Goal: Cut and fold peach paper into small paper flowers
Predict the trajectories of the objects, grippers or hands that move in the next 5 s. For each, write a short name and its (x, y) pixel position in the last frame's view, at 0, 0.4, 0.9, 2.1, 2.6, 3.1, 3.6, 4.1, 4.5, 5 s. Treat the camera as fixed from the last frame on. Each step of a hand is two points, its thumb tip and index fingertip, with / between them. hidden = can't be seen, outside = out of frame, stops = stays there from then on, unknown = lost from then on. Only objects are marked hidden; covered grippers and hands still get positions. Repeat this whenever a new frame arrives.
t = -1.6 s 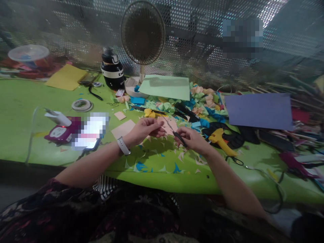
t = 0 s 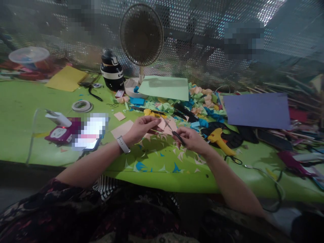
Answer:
black-handled scissors: (175, 133) (184, 125) (185, 124) (188, 128) stops
peach paper piece: (162, 124) (161, 124) (162, 123) (162, 123) (150, 128) (148, 127) (148, 125) (148, 125) (148, 124) (162, 129)
peach paper semicircle: hidden hidden hidden (165, 130) (168, 133) (162, 153) stops
left hand: (162, 120)/(160, 124) (161, 119)/(158, 122) (157, 119)/(160, 118) (163, 126)/(161, 113) (156, 117)/(156, 108) (146, 127)/(141, 124) (146, 126)/(143, 120) (144, 120)/(142, 118) (146, 115)/(141, 121) (163, 130)/(161, 132)
right hand: (169, 138)/(176, 138) (179, 128)/(185, 130) (187, 129)/(192, 131) (170, 129)/(168, 132) (168, 135)/(171, 138) (166, 141)/(171, 143) (166, 142)/(168, 144) (166, 142)/(168, 144) (167, 142)/(168, 144) (168, 137)/(163, 132)

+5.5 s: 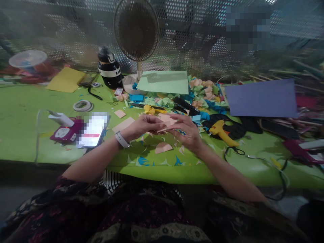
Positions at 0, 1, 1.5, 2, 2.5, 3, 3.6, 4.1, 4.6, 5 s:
left hand: (165, 127)/(164, 129) (169, 128)/(170, 126) (168, 125)/(169, 124) (169, 127)/(169, 125) (168, 129)/(167, 121) (167, 129)/(166, 122) (164, 129)/(164, 120) (167, 122)/(164, 126) (165, 124)/(163, 129) (166, 127)/(162, 132)
right hand: (169, 130)/(167, 130) (171, 127)/(170, 129) (172, 126)/(172, 128) (170, 125)/(174, 130) (170, 126)/(173, 131) (167, 133)/(171, 135) (168, 133)/(170, 135) (167, 129)/(167, 134) (173, 132)/(167, 129) (172, 131)/(166, 129)

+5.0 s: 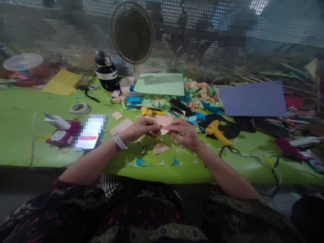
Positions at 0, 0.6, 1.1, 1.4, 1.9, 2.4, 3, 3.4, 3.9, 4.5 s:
peach paper piece: (164, 130) (164, 128) (164, 128) (164, 127) (166, 128) (164, 130) (163, 130) (155, 122) (151, 117) (151, 118)
left hand: (162, 127)/(159, 132) (165, 131)/(162, 132) (163, 131)/(165, 131) (164, 131)/(165, 131) (165, 132)/(164, 132) (167, 134)/(164, 137) (167, 133)/(161, 136) (159, 119)/(156, 123) (154, 113)/(152, 117) (154, 114)/(152, 118)
right hand: (168, 132)/(163, 130) (165, 129)/(167, 130) (166, 128)/(168, 130) (165, 128)/(168, 130) (167, 126)/(171, 128) (164, 130)/(169, 135) (165, 130)/(168, 137) (178, 126)/(181, 129) (187, 130)/(190, 127) (189, 132)/(191, 126)

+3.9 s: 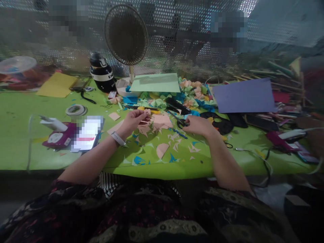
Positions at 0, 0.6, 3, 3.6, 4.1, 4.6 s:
peach paper piece: (148, 116) (148, 117) (153, 121) (150, 124) (147, 127) (147, 118)
left hand: (150, 112)/(148, 116) (151, 113)/(149, 118) (157, 124)/(157, 125) unknown
right hand: (184, 128)/(187, 124) (185, 129)/(187, 124) (156, 113)/(154, 110) (161, 119)/(161, 117) (157, 125)/(156, 111) (173, 112)/(173, 112)

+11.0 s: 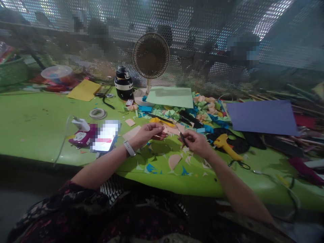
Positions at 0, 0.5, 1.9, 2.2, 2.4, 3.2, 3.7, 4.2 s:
black-handled scissors: (182, 136) (194, 130) (198, 135) stops
peach paper piece: (164, 129) (162, 128) (169, 135) (172, 136) (164, 128) hidden hidden hidden
peach paper semicircle: (174, 161) (174, 161) (174, 161) (174, 161) (174, 161) (172, 139) (170, 142) (171, 144)
left hand: (165, 128)/(161, 130) (162, 126)/(161, 127) (172, 136)/(174, 130) (168, 133)/(170, 127) (160, 127)/(162, 125) (172, 139)/(172, 141) (171, 145)/(174, 145) (172, 143)/(173, 146)
right hand: (177, 139)/(182, 140) (194, 135)/(198, 135) (170, 141)/(167, 140) (176, 144)/(174, 145) (182, 163)/(182, 162) (175, 141)/(178, 143) (176, 147)/(178, 147) (174, 145)/(178, 147)

